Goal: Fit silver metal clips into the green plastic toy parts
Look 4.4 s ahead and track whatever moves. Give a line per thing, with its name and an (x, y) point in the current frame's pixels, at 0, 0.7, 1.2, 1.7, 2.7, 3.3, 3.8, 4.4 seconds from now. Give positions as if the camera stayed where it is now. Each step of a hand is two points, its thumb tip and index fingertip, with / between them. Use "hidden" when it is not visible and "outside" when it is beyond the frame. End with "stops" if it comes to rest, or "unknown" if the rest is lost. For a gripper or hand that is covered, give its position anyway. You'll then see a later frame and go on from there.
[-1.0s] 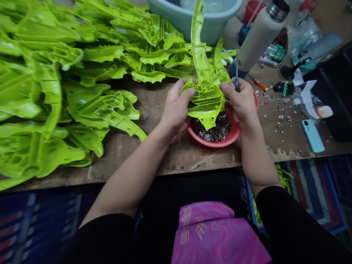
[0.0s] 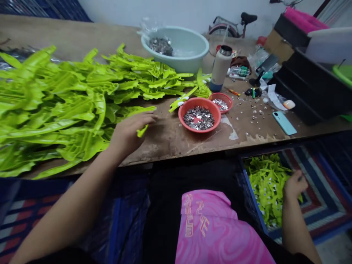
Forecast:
green plastic toy part: (132, 115) (176, 100) (167, 88) (176, 91) (176, 92) (176, 93) (177, 91) (179, 92)
small screwdriver: (300, 177) (205, 112) (204, 118) (206, 93) (194, 103) (212, 98) (219, 94) (204, 105)
left hand: (151, 129)/(157, 123) (127, 55)/(168, 61) (164, 90)/(170, 87) (181, 100)/(174, 92) (188, 109)/(181, 94) (173, 97)/(174, 83) (170, 94)/(174, 87) (183, 97)/(180, 88)
right hand: (299, 166)/(293, 173) (184, 109)/(187, 99) (202, 115)/(199, 116) (190, 93)/(200, 93) (183, 100)/(189, 101) (210, 105)/(214, 100) (213, 99)/(220, 92) (186, 105)/(198, 103)

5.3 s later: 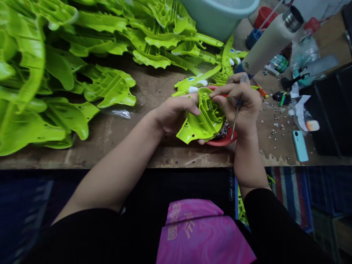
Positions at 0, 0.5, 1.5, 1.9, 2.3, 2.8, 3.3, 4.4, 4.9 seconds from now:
green plastic toy part: (208, 114) (216, 97) (207, 85) (210, 86) (213, 84) (207, 87) (204, 81) (281, 190) (274, 197)
green plastic toy part: (30, 31) (30, 31) (30, 31) (30, 31) (30, 31) (30, 31) (30, 31) (3, 9) outside
small screwdriver: (237, 113) (229, 106) (213, 93) (217, 94) (218, 96) (215, 96) (228, 79) (299, 203) (295, 195)
left hand: (200, 117)/(220, 103) (205, 111)/(216, 89) (204, 97)/(203, 80) (211, 92)/(206, 83) (210, 97)/(207, 85) (205, 95)/(199, 77) (205, 95)/(191, 86) (109, 90)/(56, 69) (0, 17)/(14, 33)

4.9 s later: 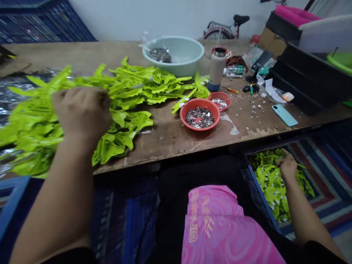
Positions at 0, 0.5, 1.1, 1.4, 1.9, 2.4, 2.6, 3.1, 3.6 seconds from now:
green plastic toy part: (102, 92) (196, 121) (176, 92) (176, 92) (178, 94) (183, 92) (186, 98) stops
small screwdriver: (271, 141) (226, 116) (219, 102) (221, 97) (216, 102) (214, 101) (224, 93) (206, 105) (205, 103)
left hand: (115, 99)/(114, 104) (173, 120)/(176, 102) (173, 96)/(174, 87) (174, 94)/(175, 91) (178, 96)/(175, 86) (204, 81)/(205, 80) (193, 92)/(192, 90) (193, 100)/(184, 98) (195, 104)/(186, 98)
right hand: (279, 145)/(272, 146) (207, 118)/(207, 110) (215, 105)/(212, 103) (216, 100)/(218, 96) (215, 104)/(216, 100) (214, 105)/(214, 99) (214, 94)/(221, 90) (190, 104)/(201, 98) (189, 98)/(198, 97)

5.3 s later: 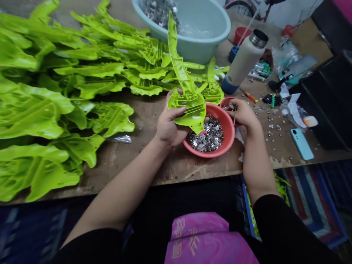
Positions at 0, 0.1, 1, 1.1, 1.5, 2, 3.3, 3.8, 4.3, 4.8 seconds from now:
green plastic toy part: (189, 99) (190, 98) (199, 108) (199, 108) (200, 110) (200, 109) (200, 139) (199, 139) (200, 138) (204, 108)
small screwdriver: (235, 113) (236, 112) (244, 106) (235, 112) (242, 105) (240, 117) (222, 139) (219, 136) (218, 135) (235, 125)
left hand: (190, 107)/(184, 93) (190, 107)/(182, 95) (201, 115)/(193, 102) (201, 116)/(193, 102) (201, 115)/(194, 102) (205, 118)/(196, 104) (198, 122)/(212, 124) (199, 120)/(214, 122) (200, 120)/(209, 118) (202, 118)/(198, 100)

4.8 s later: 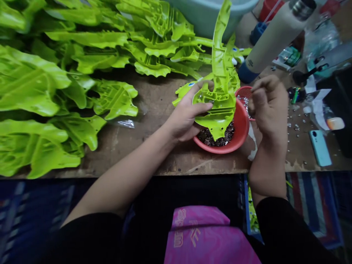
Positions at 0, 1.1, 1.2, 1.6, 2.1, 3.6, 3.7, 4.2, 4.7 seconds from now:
small screwdriver: (253, 120) (228, 108) (227, 108) (237, 85) (233, 85) (311, 249) (304, 225) (275, 135) (282, 139)
right hand: (253, 92)/(241, 96) (220, 115)/(233, 103) (219, 115)/(231, 102) (238, 94)/(238, 99) (227, 96)/(229, 95) (309, 231)/(302, 230) (309, 214)/(310, 220) (275, 141)/(279, 137) (281, 140)/(286, 137)

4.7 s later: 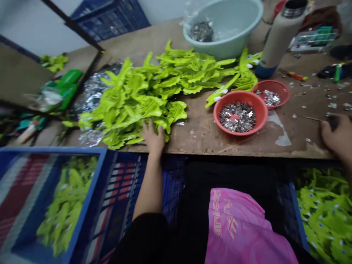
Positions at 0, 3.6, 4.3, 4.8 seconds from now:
small screwdriver: (323, 120) (311, 121) stops
handful of silver metal clips: hidden (200, 34) outside (237, 67)
left hand: (159, 127)/(150, 121) (209, 29)/(204, 24) outside (237, 78)/(238, 77)
right hand: (321, 122)/(331, 118) (318, 122)/(315, 122) (323, 119)/(316, 121) (332, 117)/(326, 119)

